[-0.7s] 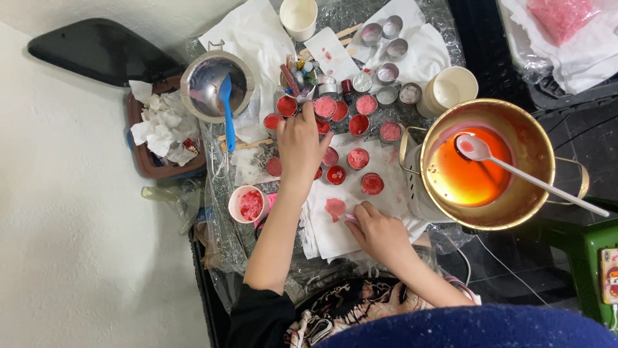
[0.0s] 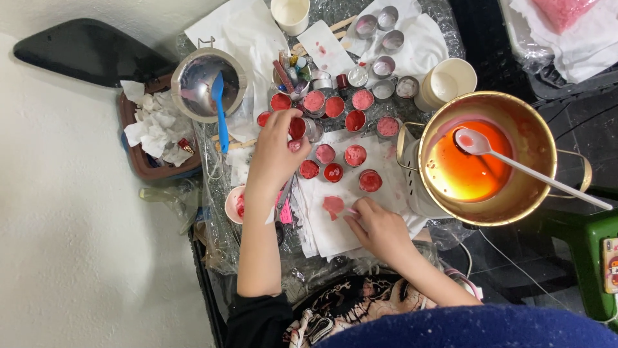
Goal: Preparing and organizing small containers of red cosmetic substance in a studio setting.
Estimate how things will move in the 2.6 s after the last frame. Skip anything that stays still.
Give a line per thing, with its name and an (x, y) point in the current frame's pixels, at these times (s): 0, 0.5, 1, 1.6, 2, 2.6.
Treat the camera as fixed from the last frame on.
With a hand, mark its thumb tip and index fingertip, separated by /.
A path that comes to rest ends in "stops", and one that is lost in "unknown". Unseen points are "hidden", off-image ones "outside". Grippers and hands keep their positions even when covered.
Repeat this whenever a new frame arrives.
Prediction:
small metal tin of red cosmetic: (296, 129) (334, 197) (341, 197) (329, 207) (326, 210) (323, 198)
small metal tin with red residue: hidden (320, 192) (335, 114) (344, 99) stops
small near-empty metal tin: (313, 130) (313, 130) (313, 130) (313, 130) (314, 128) (296, 150)
left hand: (306, 139)/(296, 113) (323, 203)/(321, 180) (338, 127)/(333, 97) (316, 127)/(302, 99) (321, 135)/(300, 127) (306, 163)/(291, 138)
right hand: (347, 218)/(358, 213) (336, 211)/(342, 185) (343, 213)/(351, 186) (334, 220)/(335, 196) (331, 222)/(332, 200) (332, 212)/(333, 195)

